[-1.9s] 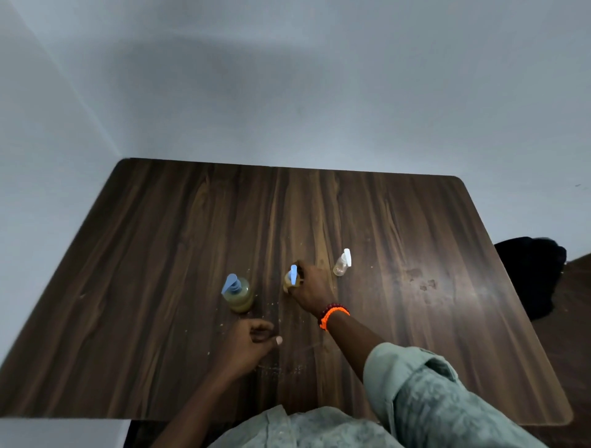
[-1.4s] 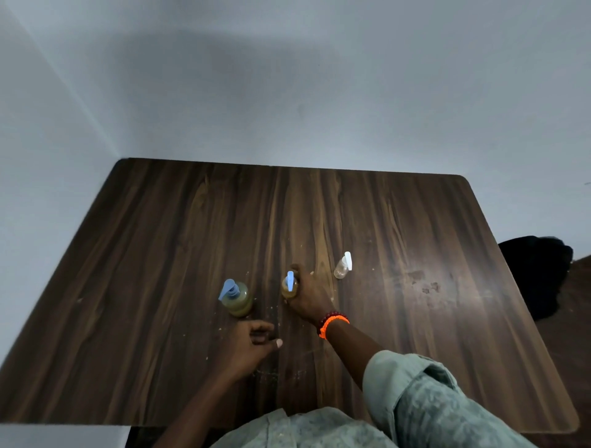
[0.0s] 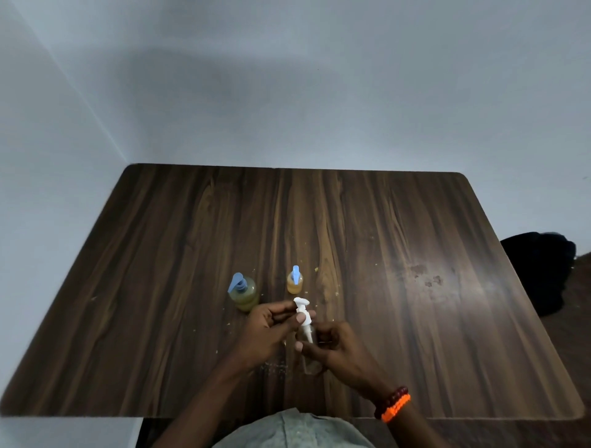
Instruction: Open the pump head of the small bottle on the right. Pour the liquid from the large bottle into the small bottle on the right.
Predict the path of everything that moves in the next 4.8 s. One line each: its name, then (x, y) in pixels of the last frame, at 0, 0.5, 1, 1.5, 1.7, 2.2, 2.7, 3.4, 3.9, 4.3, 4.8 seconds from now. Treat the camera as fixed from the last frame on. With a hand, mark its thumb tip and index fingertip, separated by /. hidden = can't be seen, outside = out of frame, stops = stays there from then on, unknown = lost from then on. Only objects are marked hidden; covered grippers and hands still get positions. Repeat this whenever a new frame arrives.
small clear bottle: (310, 354) (298, 358) (291, 364) (292, 376) (294, 373) (308, 374) (314, 365) (310, 364) (322, 352) (323, 345) (329, 339)
white pump head: (303, 312) (287, 314) (280, 324) (277, 319) (256, 314) (255, 353) (253, 348) stops
large green bottle with blue pump: (244, 293) (244, 293) (244, 293) (244, 293) (244, 293) (244, 293) (244, 293) (242, 306) (246, 304) (264, 352) (270, 375)
left hand: (302, 317)/(306, 304) (297, 322)/(289, 313) (294, 334)/(287, 316) (280, 326)/(279, 308) (256, 312)/(257, 303) (265, 355)/(251, 352) (242, 335)/(216, 307) (262, 324)/(237, 297) (268, 318)/(253, 299) (298, 354)/(261, 283) (293, 353)/(274, 305)
right hand: (298, 343)/(299, 345) (282, 349)/(298, 362) (275, 353)/(287, 367) (275, 364)/(284, 368) (279, 374)/(292, 377) (295, 379)/(305, 380) (302, 367)/(310, 375) (298, 361)/(306, 372) (310, 357)/(318, 362) (309, 348)/(315, 349) (317, 344)/(318, 337)

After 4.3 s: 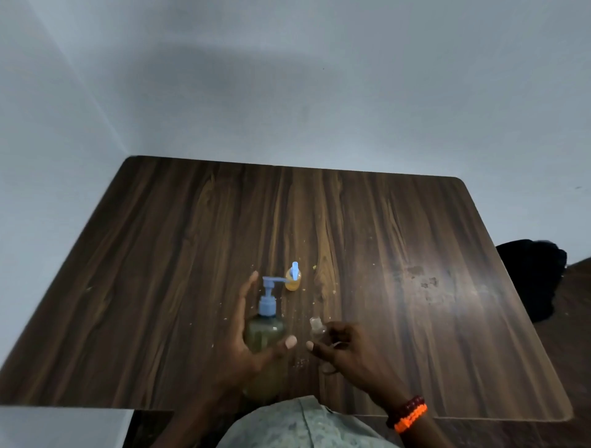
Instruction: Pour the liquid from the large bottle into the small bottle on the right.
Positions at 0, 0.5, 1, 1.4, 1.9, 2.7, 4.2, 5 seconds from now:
small clear bottle: (321, 339) (328, 333) (325, 327) (324, 325) (317, 316) stops
large green bottle with blue pump: (265, 342) (275, 364) (273, 365) (270, 348) (286, 341) (287, 347) stops
left hand: (297, 345)/(262, 275) (292, 344)/(275, 296) (294, 361)/(275, 309) (295, 347)/(264, 285) (304, 354)/(292, 283) (301, 352)/(301, 282) (306, 349)/(309, 295) (299, 353)/(307, 291)
right hand: (308, 341)/(313, 343) (315, 337)/(316, 330) (315, 333)/(316, 323) (312, 330)/(315, 322) (308, 328)/(310, 314) (307, 330)/(311, 317) (304, 324)/(306, 306) (303, 323)/(306, 308)

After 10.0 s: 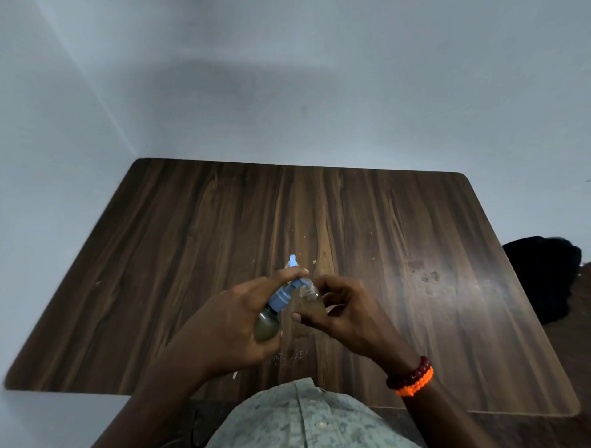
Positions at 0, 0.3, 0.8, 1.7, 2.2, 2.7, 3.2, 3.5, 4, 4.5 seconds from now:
small clear bottle: (311, 300) (309, 303) (312, 299) (315, 293) (316, 293) (315, 290) (307, 295) (308, 292) (297, 288) (298, 306)
large green bottle with blue pump: (268, 322) (270, 322) (270, 324) (275, 320) (276, 321) (275, 317) (269, 313) (266, 323) (231, 309) (221, 279)
left hand: (288, 333)/(303, 268) (293, 330)/(304, 274) (295, 330)/(304, 268) (300, 326)/(305, 265) (298, 330)/(308, 267) (298, 325)/(306, 265) (294, 320)/(300, 266) (288, 335)/(296, 259) (255, 322)/(240, 256) (238, 294)/(220, 254)
right hand: (296, 310)/(300, 294) (294, 313)/(301, 297) (296, 312)/(304, 294) (301, 305)/(306, 288) (303, 307)/(308, 288) (298, 306)/(304, 286) (292, 309)/(300, 289) (293, 305)/(299, 285) (282, 300)/(291, 283) (283, 320)/(293, 299)

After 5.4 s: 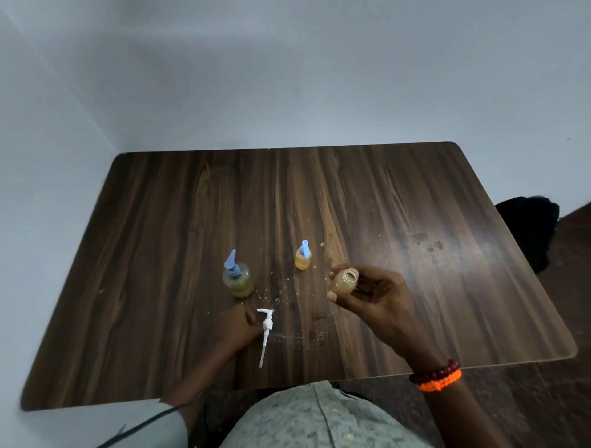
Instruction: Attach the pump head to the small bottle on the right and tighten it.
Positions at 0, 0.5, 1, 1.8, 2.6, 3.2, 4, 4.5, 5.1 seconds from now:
small clear bottle: (344, 282) (337, 291) (317, 295) (299, 292) stops
white pump head: (268, 324) (261, 354) (217, 279) (251, 293) (262, 299) (271, 299) (261, 329) (276, 318) (274, 316)
left hand: (264, 328)/(255, 331) (276, 309)/(271, 307) (256, 260)/(248, 231) (298, 277)/(301, 248) (301, 282)/(302, 257) (296, 282)/(301, 257) (302, 293)/(292, 242) (297, 284)/(294, 248) (299, 285)/(297, 257)
right hand: (333, 298)/(335, 273) (324, 306)/(326, 283) (304, 307)/(308, 284) (286, 301)/(289, 279) (287, 292)/(287, 270) stops

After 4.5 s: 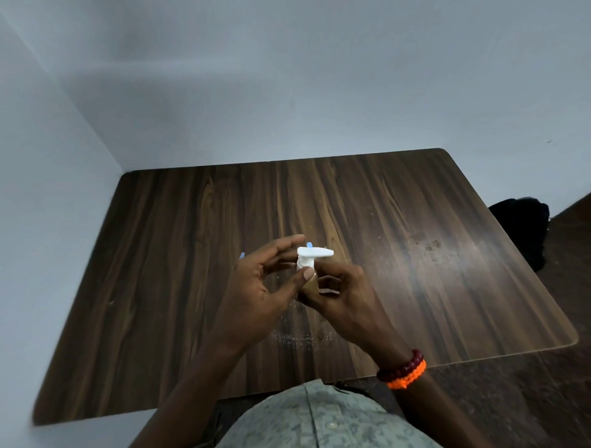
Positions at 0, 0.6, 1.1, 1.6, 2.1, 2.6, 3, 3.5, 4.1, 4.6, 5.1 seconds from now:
small clear bottle: (309, 287) (310, 286) (308, 282) (308, 279) (307, 285) (307, 285) (316, 286) (356, 275) (348, 248) stops
white pump head: (308, 258) (309, 259) (301, 258) (302, 250) (298, 255) (297, 255) (311, 260) (364, 264) (353, 244) stops
large green bottle with blue pump: (242, 257) (242, 257) (242, 257) (242, 257) (242, 257) (242, 257) (242, 257) (242, 257) (249, 276) (257, 254) (267, 246)
left hand: (308, 272)/(303, 240) (310, 273)/(306, 248) (305, 270)/(306, 244) (306, 266)/(300, 231) (313, 273)/(294, 223) (308, 274)/(294, 227) (327, 280)/(308, 239) (345, 290)/(332, 266) (264, 298)/(241, 287) (274, 268)/(251, 266) (280, 261)/(260, 257)
right hand: (299, 286)/(296, 267) (298, 282)/(296, 264) (297, 279)/(292, 262) (298, 279)/(294, 263) (295, 286)/(293, 261) (296, 285)/(293, 264) (302, 291)/(305, 259) (349, 281)/(355, 270) (352, 253)/(350, 249) (350, 253)/(348, 247) (348, 255)/(345, 248)

